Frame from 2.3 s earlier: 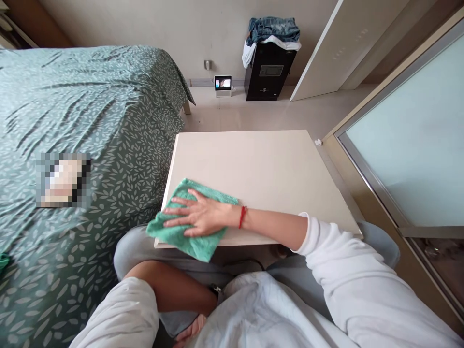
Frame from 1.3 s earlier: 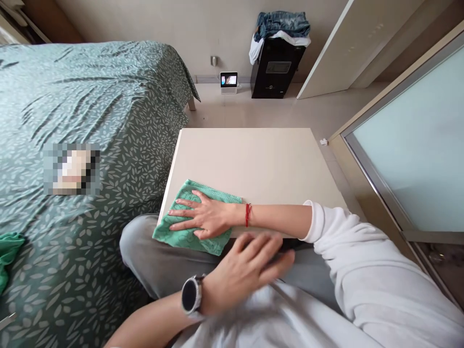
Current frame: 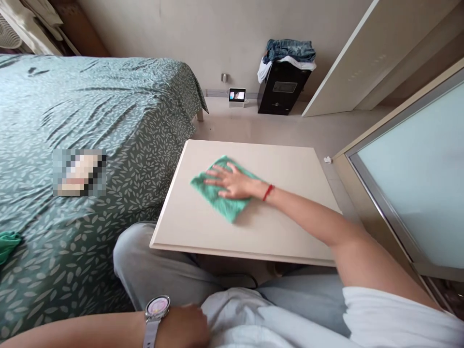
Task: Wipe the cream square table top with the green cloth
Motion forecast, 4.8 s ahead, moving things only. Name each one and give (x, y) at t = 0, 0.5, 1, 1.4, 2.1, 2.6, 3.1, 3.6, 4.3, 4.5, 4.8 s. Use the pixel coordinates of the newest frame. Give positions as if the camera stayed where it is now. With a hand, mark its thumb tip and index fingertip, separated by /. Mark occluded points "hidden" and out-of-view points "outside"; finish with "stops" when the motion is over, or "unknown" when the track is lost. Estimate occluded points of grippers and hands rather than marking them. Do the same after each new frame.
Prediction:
green cloth: (226, 188) (235, 193) (247, 180) (248, 182) (258, 160) (276, 237) (275, 157) (293, 230) (295, 166) (303, 202) (322, 240)
left hand: (203, 342)/(198, 341) (222, 328)/(226, 302) outside/(201, 332) outside/(195, 326) outside/(153, 344) outside (183, 347)/(154, 346) (179, 332)/outside (179, 335)/outside (178, 334)/outside (184, 347)/outside
right hand: (220, 194)/(205, 184) (223, 204)/(209, 186) (237, 186)/(224, 173) (234, 191)/(226, 171) (245, 161)/(242, 148) (262, 243)/(244, 222) (262, 157)/(260, 145) (277, 229)/(267, 203) (279, 163)/(278, 151) (289, 200)/(284, 179) (306, 237)/(299, 209)

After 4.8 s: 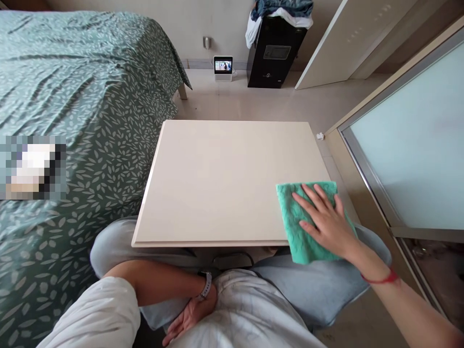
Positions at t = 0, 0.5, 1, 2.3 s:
green cloth: (314, 220) (295, 135) (324, 225) (276, 175)
left hand: (186, 328)/outside (185, 266)/(167, 255) (178, 322)/(149, 344) (185, 326)/outside
right hand: (297, 218)/(291, 191) (284, 125)/(287, 118) (305, 221)/(306, 195) (256, 172)/(256, 154)

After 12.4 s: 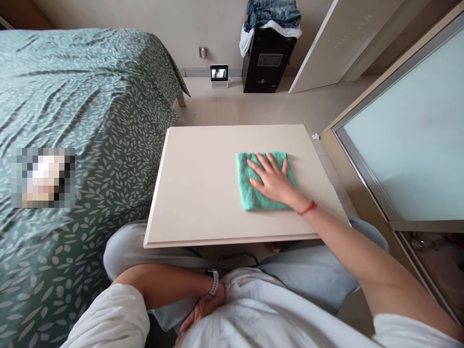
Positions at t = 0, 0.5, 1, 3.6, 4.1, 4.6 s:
green cloth: (267, 181) (265, 154) (277, 196) (302, 162) (316, 194) (296, 144)
right hand: (251, 178)/(246, 162) (251, 152)/(250, 138) (260, 191)/(254, 174) (290, 158)/(290, 143) (300, 186)/(297, 168) (286, 140)/(288, 129)

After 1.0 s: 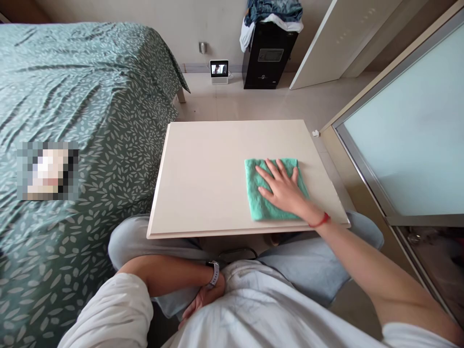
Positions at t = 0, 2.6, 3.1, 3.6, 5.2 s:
green cloth: (276, 189) (301, 157) (314, 188) (295, 140) (287, 194)
right hand: (259, 185)/(254, 168) (289, 153)/(289, 138) (298, 180)/(296, 162) (286, 135)/(288, 124) (264, 195)/(262, 172)

